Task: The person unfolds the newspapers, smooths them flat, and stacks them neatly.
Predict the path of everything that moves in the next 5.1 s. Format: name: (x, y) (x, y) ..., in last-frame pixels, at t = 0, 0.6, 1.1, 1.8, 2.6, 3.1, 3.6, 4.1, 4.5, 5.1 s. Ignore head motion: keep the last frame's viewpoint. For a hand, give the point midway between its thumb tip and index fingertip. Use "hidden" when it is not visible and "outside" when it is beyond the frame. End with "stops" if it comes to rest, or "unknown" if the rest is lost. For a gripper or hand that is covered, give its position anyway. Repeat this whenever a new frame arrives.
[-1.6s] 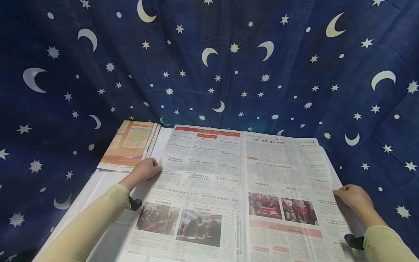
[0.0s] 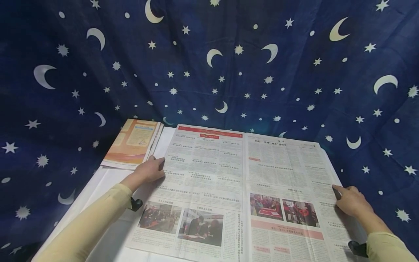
folded newspaper with orange back page: (134, 143) (134, 143) (134, 143) (134, 143) (135, 142) (135, 142) (137, 140) (139, 137) (159, 134) (187, 138)
left hand: (163, 166) (144, 153) (123, 154) (115, 156) (113, 156) (110, 156) unknown

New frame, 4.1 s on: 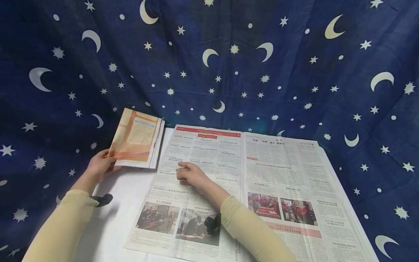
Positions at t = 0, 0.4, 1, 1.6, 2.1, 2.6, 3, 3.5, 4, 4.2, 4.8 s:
folded newspaper with orange back page: (136, 138) (156, 135) (183, 139) (197, 148) (214, 155) (232, 162) (239, 166) (241, 169) stops
left hand: (115, 154) (133, 150) (159, 152) (176, 157) (194, 163) (213, 170) (221, 174) (222, 173) (222, 172) (221, 174) (225, 182)
right hand: (178, 169) (182, 158) (197, 151) (213, 156) (231, 162) (249, 170) (256, 173) (259, 175) (258, 176) (258, 176) (262, 175)

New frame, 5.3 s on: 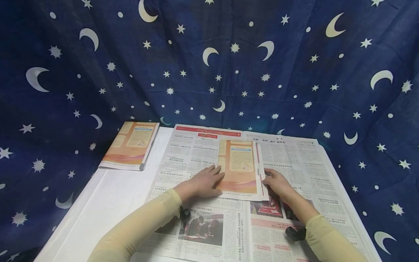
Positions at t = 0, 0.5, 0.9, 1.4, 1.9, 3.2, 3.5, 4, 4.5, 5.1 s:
folded newspaper with orange back page: (241, 169) (241, 169) (241, 169) (239, 169) (239, 169) (222, 164) (219, 165) (218, 166) (219, 167) (222, 168)
right hand: (265, 176) (266, 176) (269, 173) (265, 178) (257, 186) (200, 167) (202, 171) (253, 163) (272, 165) (268, 170)

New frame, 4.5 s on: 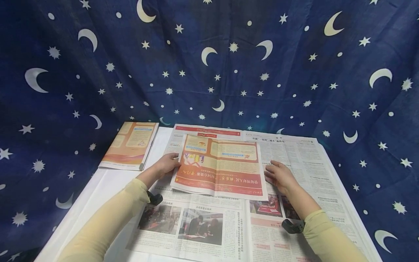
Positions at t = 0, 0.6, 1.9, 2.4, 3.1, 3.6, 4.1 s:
folded newspaper with orange back page: (218, 167) (221, 167) (228, 179) stops
left hand: (181, 159) (183, 162) (189, 167) (186, 167) (190, 168) (190, 162) (190, 152)
right hand: (271, 164) (267, 169) (276, 182) (278, 179) (273, 181) (274, 177) (271, 168)

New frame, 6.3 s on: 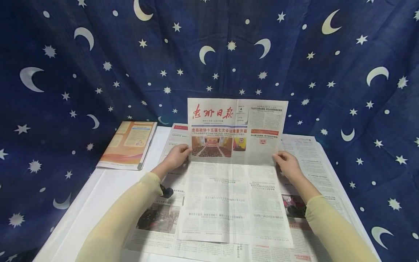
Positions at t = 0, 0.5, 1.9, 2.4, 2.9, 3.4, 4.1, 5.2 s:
folded newspaper with orange back page: (234, 172) (239, 182) (240, 190) (241, 191) stops
left hand: (193, 152) (199, 156) (202, 153) (235, 176) unknown
right hand: (276, 154) (282, 163) (282, 170) (283, 170) (286, 175) (286, 176) (279, 177) (268, 167)

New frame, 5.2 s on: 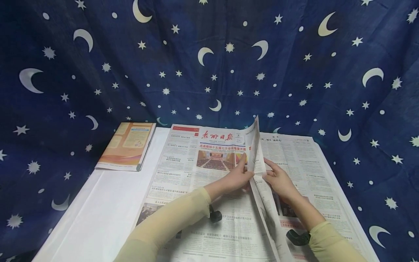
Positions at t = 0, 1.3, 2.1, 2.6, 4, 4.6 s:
folded newspaper with orange back page: (241, 193) (242, 190) (238, 188) (234, 188) (227, 187) (227, 189)
left hand: (251, 163) (223, 147) (190, 138) (175, 135) (155, 137) (152, 138)
right hand: (266, 167) (281, 167) (300, 166) (308, 166) (318, 168) (317, 172)

